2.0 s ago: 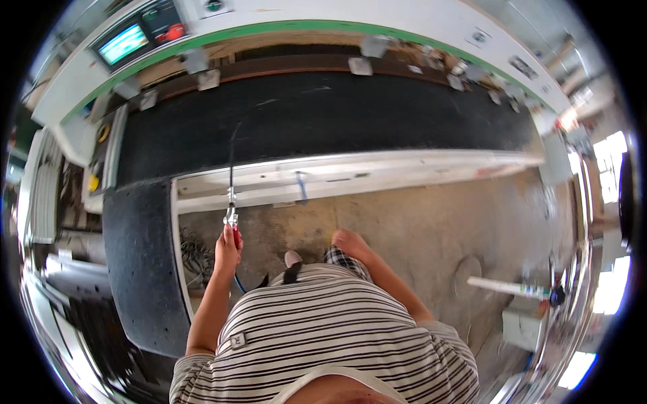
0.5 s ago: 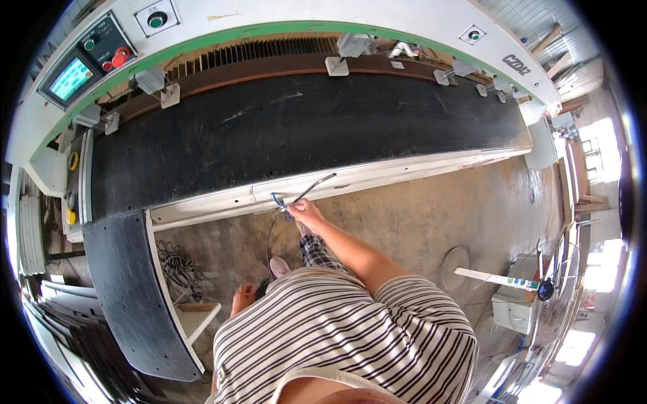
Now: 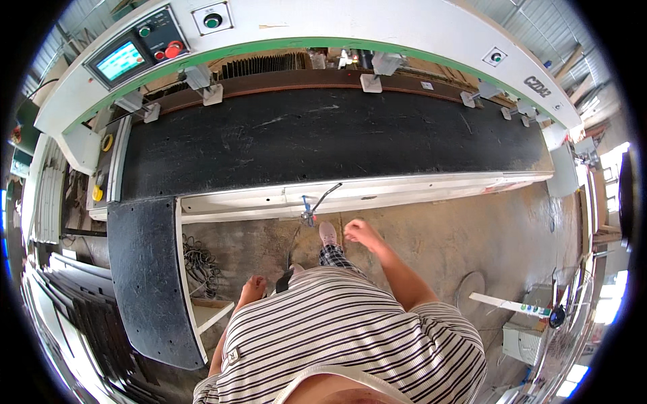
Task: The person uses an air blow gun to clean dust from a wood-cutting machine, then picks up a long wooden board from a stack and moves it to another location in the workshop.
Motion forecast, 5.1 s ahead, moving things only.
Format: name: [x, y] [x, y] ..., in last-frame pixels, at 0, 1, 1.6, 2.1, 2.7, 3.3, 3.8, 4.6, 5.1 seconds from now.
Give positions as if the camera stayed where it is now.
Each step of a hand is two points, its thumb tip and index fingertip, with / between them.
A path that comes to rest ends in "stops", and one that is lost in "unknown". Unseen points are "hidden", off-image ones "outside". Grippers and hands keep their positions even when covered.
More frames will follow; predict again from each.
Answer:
long narrow brown board: [298, 79] [301, 75] [303, 76] [310, 109] [316, 168] [318, 185] [324, 265] [347, 272] [432, 257]
left hand: [264, 282]/[261, 279] [296, 313]/[293, 314] [304, 289]/[302, 293] [255, 215]/[261, 215] [290, 166]/[282, 177] [297, 174]/[288, 178] [282, 218]/[293, 188] [299, 254]/[289, 233] [423, 262]/[396, 246]
right hand: [348, 227]/[346, 228] [330, 92]/[324, 70] [324, 95]/[322, 71] [342, 131]/[341, 107] [341, 187]/[335, 151] [357, 212]/[351, 171] [371, 251]/[330, 222] [359, 249]/[358, 237] [428, 216]/[389, 222]

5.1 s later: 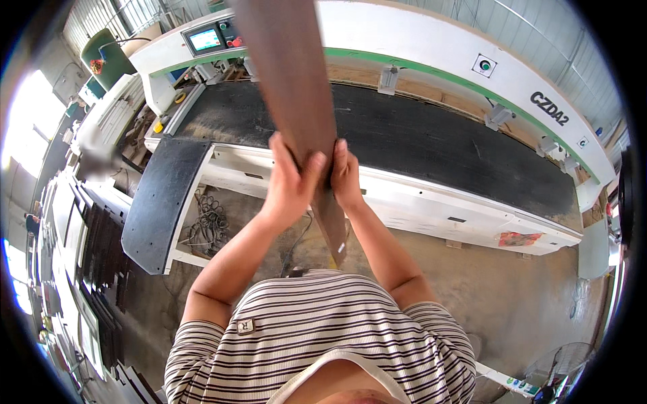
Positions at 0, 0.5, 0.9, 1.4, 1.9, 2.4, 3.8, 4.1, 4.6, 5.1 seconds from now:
air blow gun with red handle: [301, 181] [301, 181] [301, 181] [301, 181] [301, 181] [301, 181] [225, 219] [245, 211] [263, 177] [259, 168]
long narrow brown board: [311, 141] [403, 195] [398, 189] [363, 145] [332, 134] [327, 114] [327, 116] [324, 115] [325, 106] [325, 116]
left hand: [317, 161]/[292, 133] [331, 241]/[330, 214] [326, 207]/[334, 186] [293, 149]/[299, 133] [279, 132]/[285, 122] [273, 115]/[279, 105] [225, 219]/[236, 233] [244, 212]/[252, 226] [260, 173]/[268, 191] [259, 165]/[266, 184]
right hand: [343, 142]/[321, 153] [515, 128]/[500, 135] [547, 150]/[547, 166] [465, 142]/[460, 137] [423, 141]/[414, 135] [378, 130]/[370, 132] [363, 129]/[364, 108] [362, 125]/[357, 108] [337, 118]/[342, 101] [339, 130]/[341, 108]

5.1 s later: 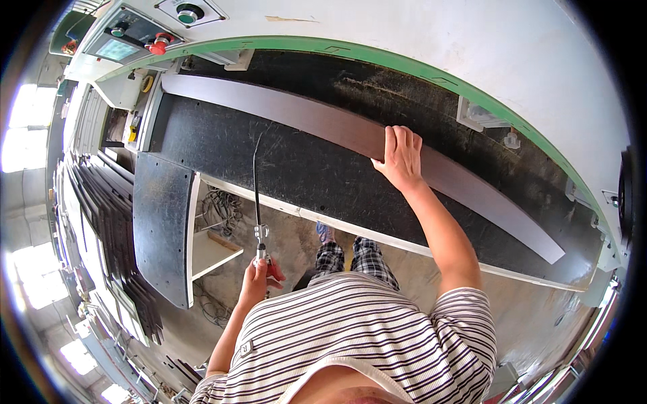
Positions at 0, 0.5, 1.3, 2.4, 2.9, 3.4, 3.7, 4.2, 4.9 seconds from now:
air blow gun with red handle: [262, 250] [271, 250] [302, 249] [358, 225] [315, 219] [288, 234] [273, 248] [242, 261] [240, 259]
long narrow brown board: [359, 134] [411, 151] [416, 106] [431, 132] [376, 84] [372, 70] [369, 70] [399, 78] [399, 78]
left hand: [260, 258]/[274, 266] [264, 259]/[272, 263] [292, 259]/[286, 249] [342, 235]/[329, 219] [310, 236]/[300, 229] [292, 245]/[287, 242] [279, 256]/[286, 261] [250, 266]/[261, 266] [241, 260]/[252, 257]
right hand: [379, 159]/[388, 128] [367, 158]/[381, 123] [383, 115]/[391, 86] [373, 130]/[388, 101] [384, 104]/[395, 76] [395, 93]/[403, 68] [389, 92]/[396, 70] [184, 18]/[196, 14] [271, 141]/[274, 117]

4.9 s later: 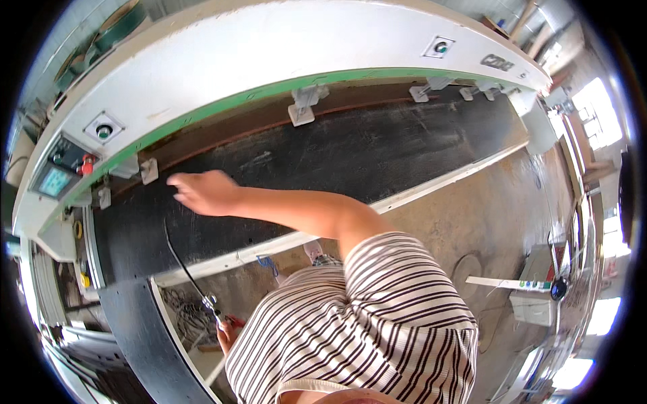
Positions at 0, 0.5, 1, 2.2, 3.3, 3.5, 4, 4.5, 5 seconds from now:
air blow gun with red handle: [215, 313] [276, 302] [192, 363] hidden outside outside hidden hidden hidden
left hand: [221, 321]/[230, 317] [277, 309]/[264, 306] [199, 353]/[200, 351] [364, 329]/[361, 320] [426, 368]/[427, 363] [431, 375]/[432, 370] [453, 388]/[453, 385] outside outside
right hand: [183, 195]/[178, 179] [355, 158]/[356, 152] [369, 214]/[367, 208] [396, 368]/[396, 365] [376, 403]/[374, 403] outside outside outside outside

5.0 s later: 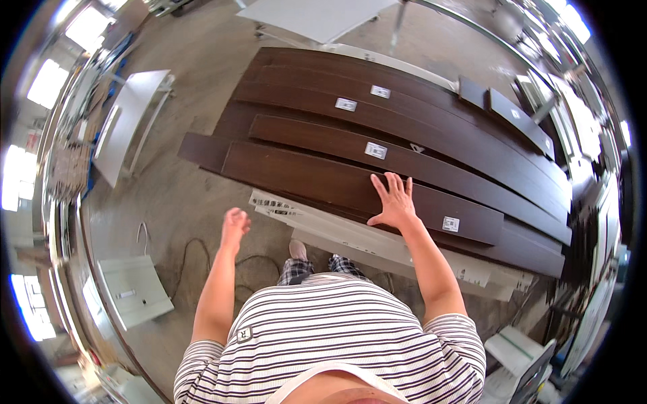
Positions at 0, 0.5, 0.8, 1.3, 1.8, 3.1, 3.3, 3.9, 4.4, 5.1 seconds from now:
pair of dark brown boards with white label: [359, 192] [379, 207] [383, 204] [372, 223] [362, 215] [343, 251] [326, 252] [229, 194] [177, 103] [182, 76]
left hand: [244, 214]/[242, 211] [221, 169]/[230, 170] [224, 170]/[226, 173] [244, 176]/[243, 156] [230, 179]/[252, 143] [252, 234]/[246, 209] [236, 244]/[229, 214] [167, 218]/[159, 203] [138, 203]/[134, 199] [144, 128]/[144, 139]
right hand: [373, 223]/[376, 176] [372, 230]/[370, 187] [377, 221]/[404, 209] [387, 232]/[380, 229] [389, 226]/[383, 224] [423, 270]/[419, 259] [418, 275]/[412, 258] [281, 176]/[287, 156] [188, 92]/[191, 93] [183, 85]/[188, 89]

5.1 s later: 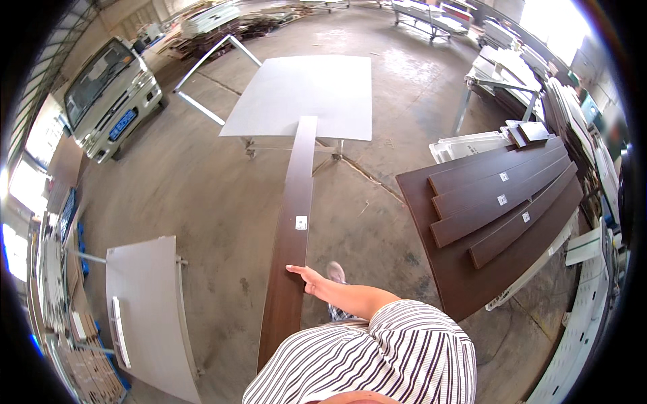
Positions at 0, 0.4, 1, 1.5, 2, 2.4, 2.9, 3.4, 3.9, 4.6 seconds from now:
pair of dark brown boards with white label: [289, 258] [279, 174] [286, 119] [291, 107] [301, 94] [327, 91] [327, 91] [327, 91] [327, 91] hidden
narrow dark brown board with white label: [531, 212] [531, 212] [531, 212] [531, 212] [531, 212] [528, 216] [522, 198] [523, 197] [534, 208] [523, 209]
left hand: [250, 347]/[254, 356] [246, 267]/[247, 285] [267, 162]/[267, 178] [272, 151]/[272, 161] [292, 173]/[291, 175] [334, 188]/[336, 188] [407, 215]/[409, 219] [419, 226]/[421, 226] [428, 248]/[447, 241] [455, 236]/[457, 212]
right hand: [286, 267]/[285, 267] [279, 222]/[279, 229] [371, 186]/[369, 192] [349, 181]/[347, 187] [443, 220]/[449, 224] [467, 258]/[487, 267] [430, 234]/[458, 247] [426, 232]/[455, 240] [437, 285]/[455, 295] [437, 403]/[436, 403]

